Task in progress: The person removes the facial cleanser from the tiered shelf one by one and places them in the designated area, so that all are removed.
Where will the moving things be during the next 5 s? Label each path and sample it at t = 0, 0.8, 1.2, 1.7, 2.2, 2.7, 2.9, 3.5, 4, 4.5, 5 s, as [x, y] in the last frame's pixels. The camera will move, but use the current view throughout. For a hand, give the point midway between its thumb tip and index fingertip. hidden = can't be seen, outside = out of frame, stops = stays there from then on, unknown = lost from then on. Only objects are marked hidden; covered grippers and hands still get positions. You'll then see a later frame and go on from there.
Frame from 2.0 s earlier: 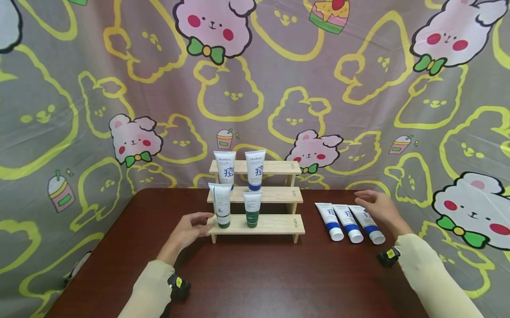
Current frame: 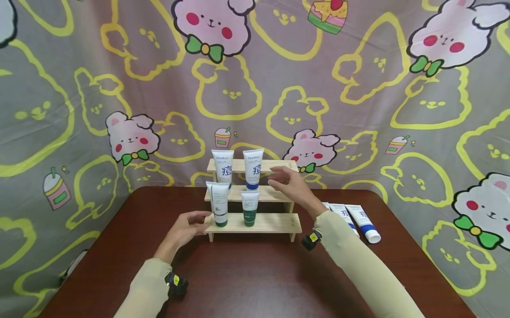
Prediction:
white and blue cleanser tube: [253, 168] [253, 168] [253, 169] [256, 169] [262, 166] [274, 164] [279, 163] [299, 165] [314, 166] [330, 171] [340, 174]
right hand: [269, 176] [255, 174] [254, 175] [257, 175] [264, 171] [275, 168] [281, 168] [300, 169] [316, 171] [331, 175] [343, 178]

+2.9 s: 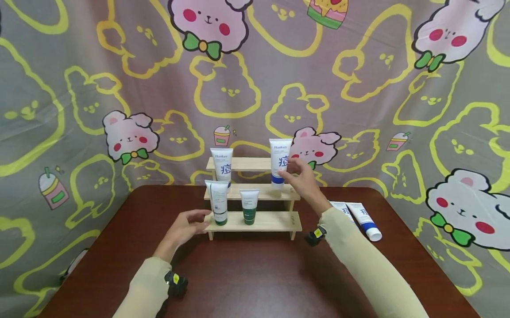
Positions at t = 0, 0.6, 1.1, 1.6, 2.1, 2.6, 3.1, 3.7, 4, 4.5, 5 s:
white and blue cleanser tube: [279, 162] [299, 164] [314, 165] [331, 170] [341, 173] [347, 176] [360, 182] [375, 191] [378, 197] [382, 203] [385, 208]
right hand: [281, 167] [300, 167] [316, 170] [332, 174] [343, 177] [349, 179] [363, 186] [379, 194] [384, 199] [389, 206] [391, 211]

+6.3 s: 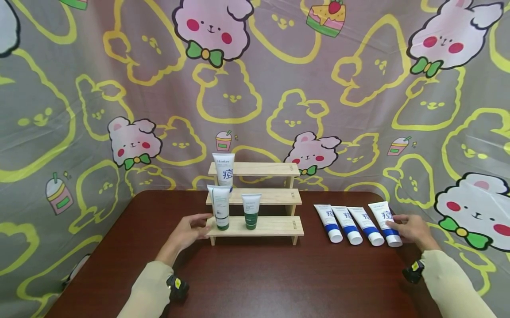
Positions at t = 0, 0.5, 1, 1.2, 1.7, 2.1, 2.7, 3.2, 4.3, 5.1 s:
right hand: [392, 222] [392, 222] [393, 225] [395, 225] [395, 216] [366, 192] [330, 182] [305, 178] [265, 171] [233, 166]

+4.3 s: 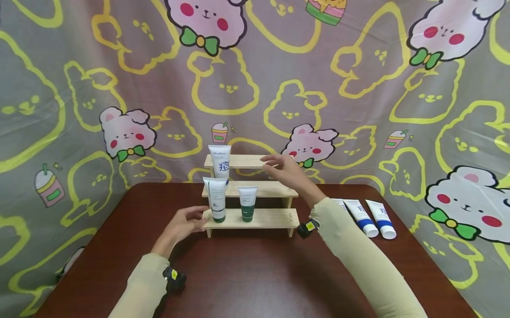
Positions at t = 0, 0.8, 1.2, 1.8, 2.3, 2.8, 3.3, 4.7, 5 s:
white and blue cleanser tube: [221, 163] [221, 163] [220, 164] [225, 166] [239, 150] [255, 139] [273, 148] [302, 180] [311, 187]
right hand: [261, 164] [230, 160] [222, 164] [224, 163] [237, 147] [254, 137] [271, 145] [300, 176] [310, 182]

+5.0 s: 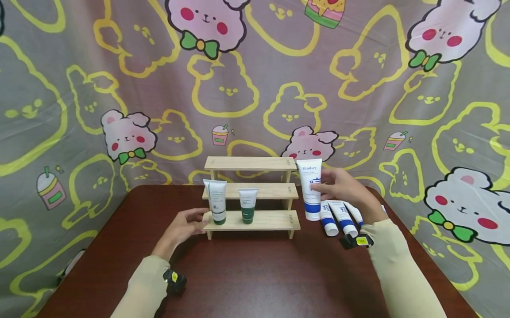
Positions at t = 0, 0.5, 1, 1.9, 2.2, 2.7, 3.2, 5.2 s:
white and blue cleanser tube: [311, 189] [319, 197] [332, 207] [349, 220] [354, 227] [365, 237] [377, 249] hidden
right hand: [310, 184] [321, 192] [335, 203] [353, 214] [357, 220] [367, 231] [376, 241] unknown

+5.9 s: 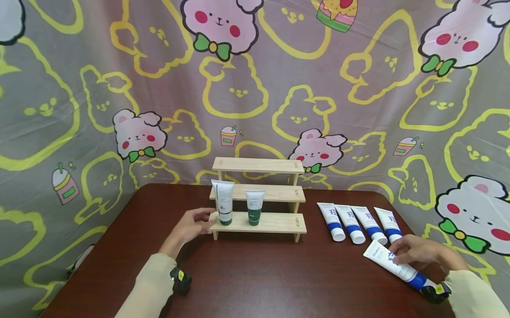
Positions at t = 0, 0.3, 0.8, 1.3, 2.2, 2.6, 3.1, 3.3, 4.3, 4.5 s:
right hand: [391, 260] [388, 255] [367, 230] [323, 216] [279, 209] [264, 208] [256, 210] stops

